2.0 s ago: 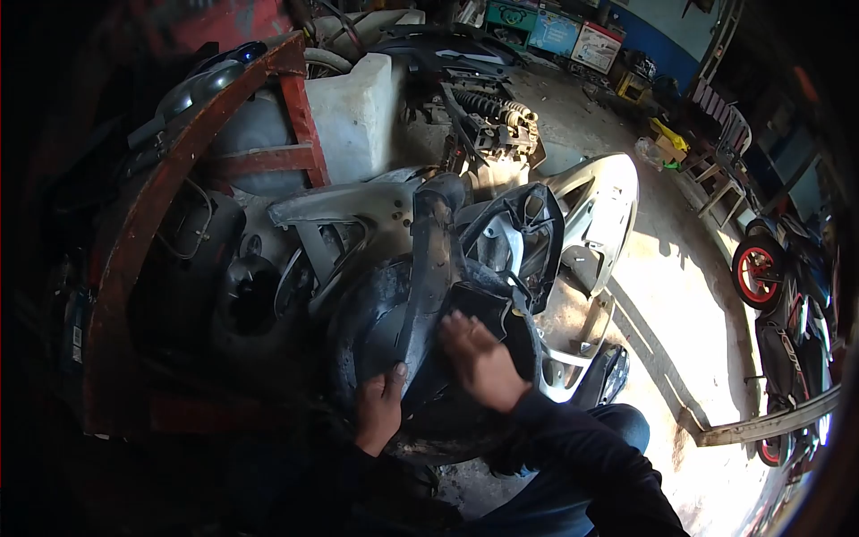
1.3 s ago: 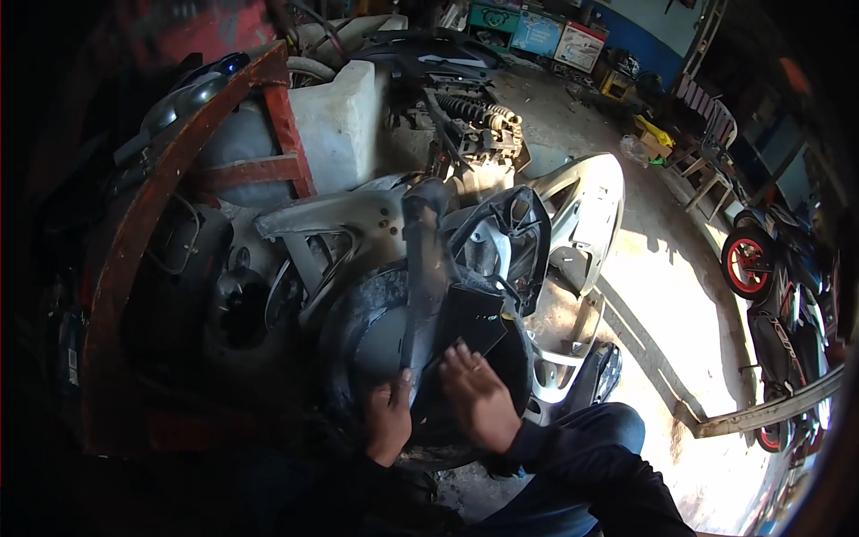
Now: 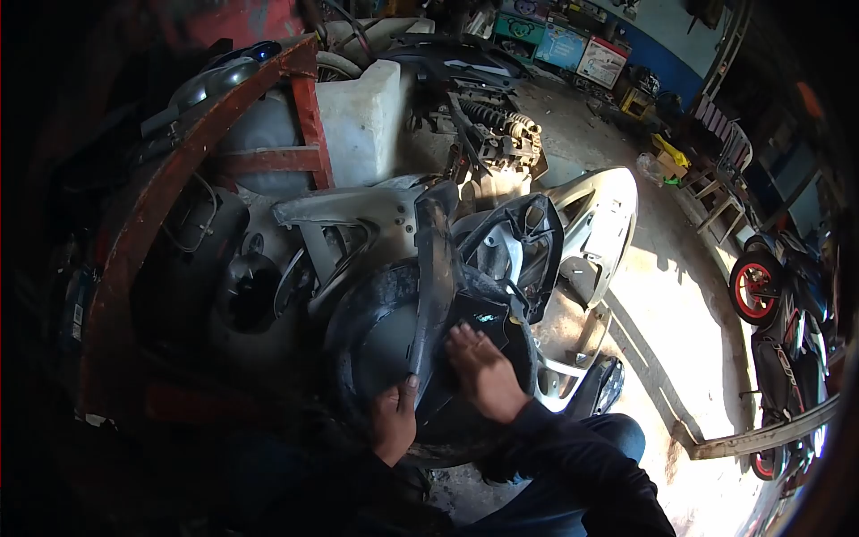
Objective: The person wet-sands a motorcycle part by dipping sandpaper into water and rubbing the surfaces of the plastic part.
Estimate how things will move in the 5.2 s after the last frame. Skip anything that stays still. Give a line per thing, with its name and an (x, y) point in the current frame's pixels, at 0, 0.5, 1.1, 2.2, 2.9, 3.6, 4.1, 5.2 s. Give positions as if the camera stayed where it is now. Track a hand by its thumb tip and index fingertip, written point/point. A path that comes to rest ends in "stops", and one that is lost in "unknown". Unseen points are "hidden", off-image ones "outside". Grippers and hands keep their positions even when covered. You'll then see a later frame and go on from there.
small dark piece of sandpaper: (459, 350) (447, 361) (482, 336) hidden hidden hidden hidden (493, 334)
left hand: (415, 375)/(415, 399) (398, 371)/(399, 395) (397, 371)/(393, 396) (391, 366)/(386, 392) (393, 365)/(387, 394) (384, 363)/(380, 391) (390, 362)/(389, 389) (406, 370)/(420, 398)
right hand: (460, 365)/(452, 341) (457, 377)/(447, 354) (485, 354)/(484, 332) (462, 344)/(456, 321) (473, 338)/(471, 316) (449, 344)/(443, 327) (446, 375)/(438, 357) (496, 351)/(498, 329)

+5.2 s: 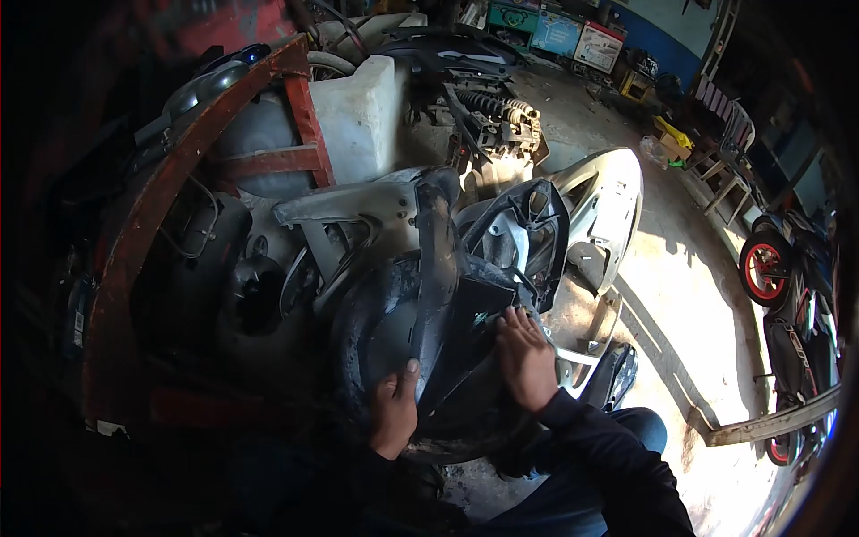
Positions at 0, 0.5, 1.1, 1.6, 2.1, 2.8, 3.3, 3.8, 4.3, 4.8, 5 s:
black plastic motorcycle fairing panel: (444, 283) (447, 287) (450, 300) (445, 301) (443, 304) (427, 292) (424, 290) (414, 293) (427, 300) (432, 303) (434, 302)
small dark piece of sandpaper: (499, 324) (476, 292) hidden hidden (453, 334) (450, 347) (447, 357) (497, 316) hidden hidden hidden
left hand: (410, 364)/(427, 392) (412, 364)/(420, 391) (414, 370)/(430, 384) (411, 360)/(417, 388) (405, 362)/(415, 388) (399, 349)/(410, 373) (393, 355)/(409, 377) (378, 354)/(384, 385) (392, 362)/(394, 388) (400, 362)/(397, 386) (400, 362)/(396, 387)
right hand: (502, 341)/(504, 318) (482, 318)/(476, 294) (458, 394)/(452, 371) (474, 356)/(464, 335) (461, 358)/(455, 349) (448, 374)/(443, 364) (465, 376)/(457, 363) (510, 334)/(504, 309) (467, 366)/(458, 343) (464, 372)/(467, 359) (464, 370)/(467, 359)

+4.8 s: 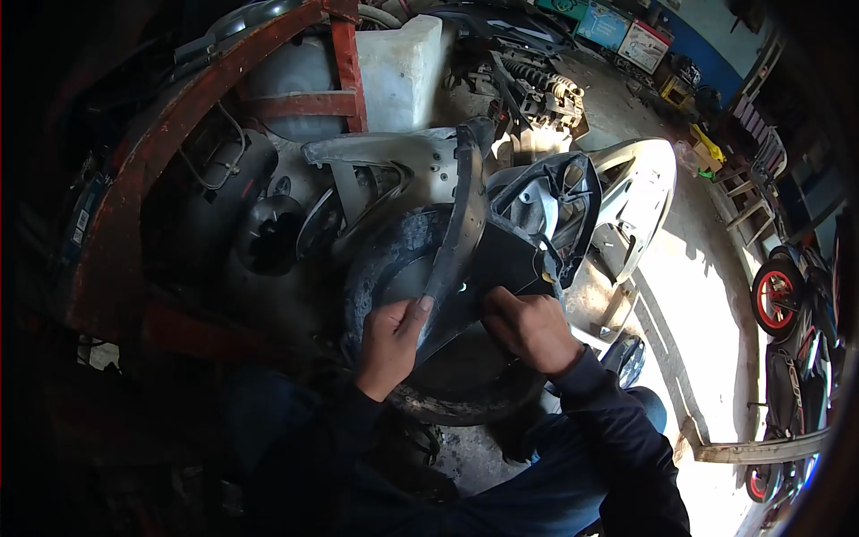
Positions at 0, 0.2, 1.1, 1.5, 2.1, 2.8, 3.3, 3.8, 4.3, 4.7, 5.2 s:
small dark piece of sandpaper: hidden hidden (512, 334) (509, 338) (503, 342) (503, 341) (499, 345) (500, 351) (498, 335) stops
left hand: (428, 298)/(418, 326) (428, 299)/(417, 327) (440, 306)/(436, 323) (440, 306)/(435, 324) (433, 304)/(429, 320) (437, 304)/(434, 316) (431, 300)/(428, 313) (445, 309)/(440, 320) (438, 304)/(436, 313) (437, 304)/(436, 315) (427, 297)/(428, 305)
right hand: (493, 319)/(497, 305) (493, 317)/(497, 305) (509, 312)/(497, 317) (501, 331)/(497, 324) (497, 334)/(492, 328) (504, 319)/(492, 322) (503, 317)/(495, 314) (504, 320)/(499, 327) (497, 322)/(502, 317) (498, 322)/(506, 317) (505, 310)/(499, 310)

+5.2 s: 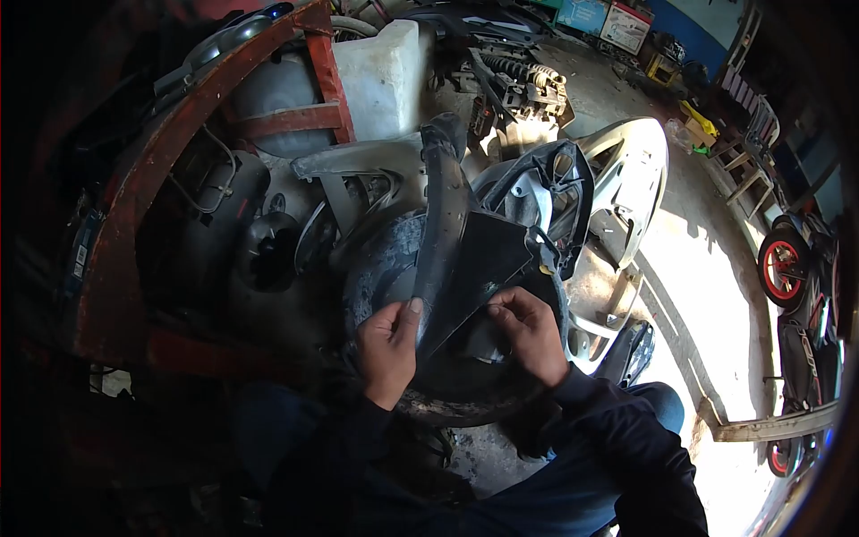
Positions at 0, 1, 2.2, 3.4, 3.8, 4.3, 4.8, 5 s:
black plastic motorcycle fairing panel: (455, 238) (470, 243) (471, 244) (460, 240) (463, 240) (464, 242) (472, 245) (471, 243)
small dark piece of sandpaper: (489, 338) (494, 340) (489, 340) (466, 339) (454, 354) (457, 361) (455, 356) (458, 366)
left hand: (416, 301)/(419, 308) (433, 309)/(432, 310) (432, 312)/(430, 311) (420, 305)/(419, 306) (426, 307)/(426, 309) (427, 309)/(425, 308) (440, 316)/(437, 313) (439, 314)/(436, 311)
right hand: (498, 306)/(492, 308) (500, 321)/(492, 322) (499, 319)/(488, 324) (482, 299)/(474, 324) (455, 329)/(459, 338) (466, 336)/(462, 338) (467, 337)/(467, 354) (468, 340)/(471, 358)

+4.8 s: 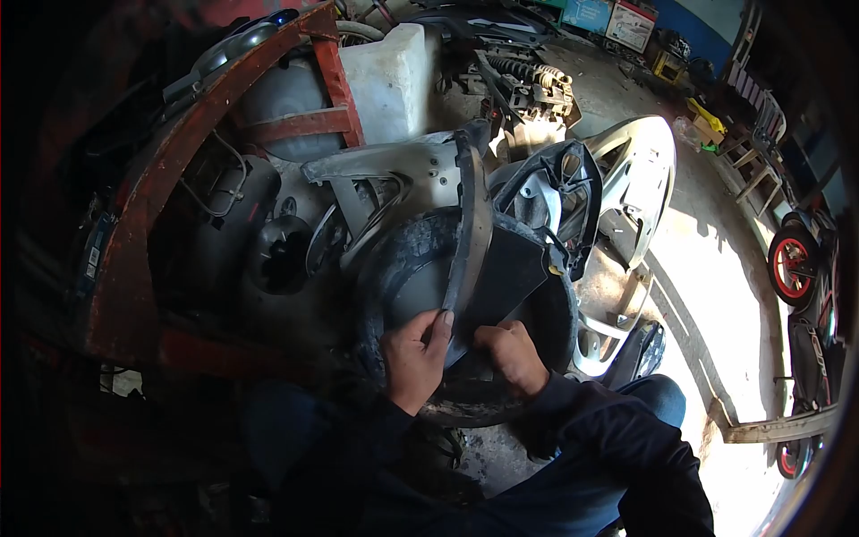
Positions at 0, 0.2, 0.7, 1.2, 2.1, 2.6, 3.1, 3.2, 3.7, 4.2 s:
black plastic motorcycle fairing panel: (479, 246) (478, 243) (472, 241) (484, 240) (454, 227) (455, 229) (461, 227) (459, 228) (453, 226) (460, 230)
small dark piece of sandpaper: (463, 356) (466, 366) (481, 348) (465, 331) (491, 346) (519, 324) (480, 273) (474, 276) (476, 272) (494, 266)
left hand: (448, 316)/(445, 313) (447, 314)/(444, 311) (431, 307)/(430, 304) (445, 305)/(443, 303) (418, 297)/(419, 299) (429, 294)/(435, 284) (436, 299)/(444, 288) (434, 299)/(442, 289) (428, 298)/(438, 291) (424, 299)/(438, 292)
right hand: (475, 337)/(476, 354) (476, 340)/(479, 357) (492, 360)/(492, 347) (475, 345)/(479, 329) (479, 346)/(480, 338) (524, 334)/(519, 321) (492, 324)/(474, 285) (490, 326)/(465, 291) (486, 327)/(471, 286) (500, 305)/(484, 275)

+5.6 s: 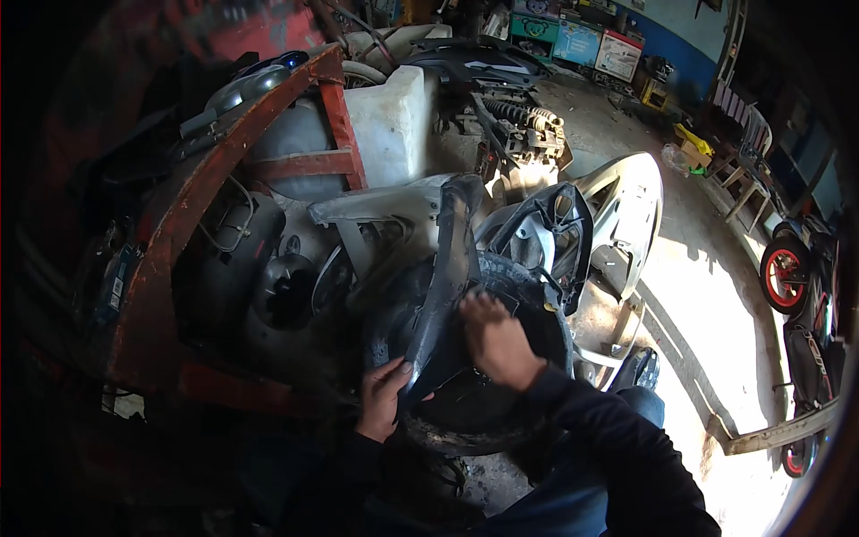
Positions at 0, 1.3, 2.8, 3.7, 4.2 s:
small dark piece of sandpaper: (474, 295) (498, 294) (486, 281) (467, 325) (479, 334)
left hand: (412, 367)/(424, 362) (415, 361)/(430, 358) (420, 361)/(433, 355) (413, 357)/(426, 348) (422, 353)/(437, 347)
right hand: (473, 328)/(466, 306) (505, 320)/(501, 295) (488, 301)/(484, 276) (476, 360)/(466, 335) (497, 364)/(485, 339)

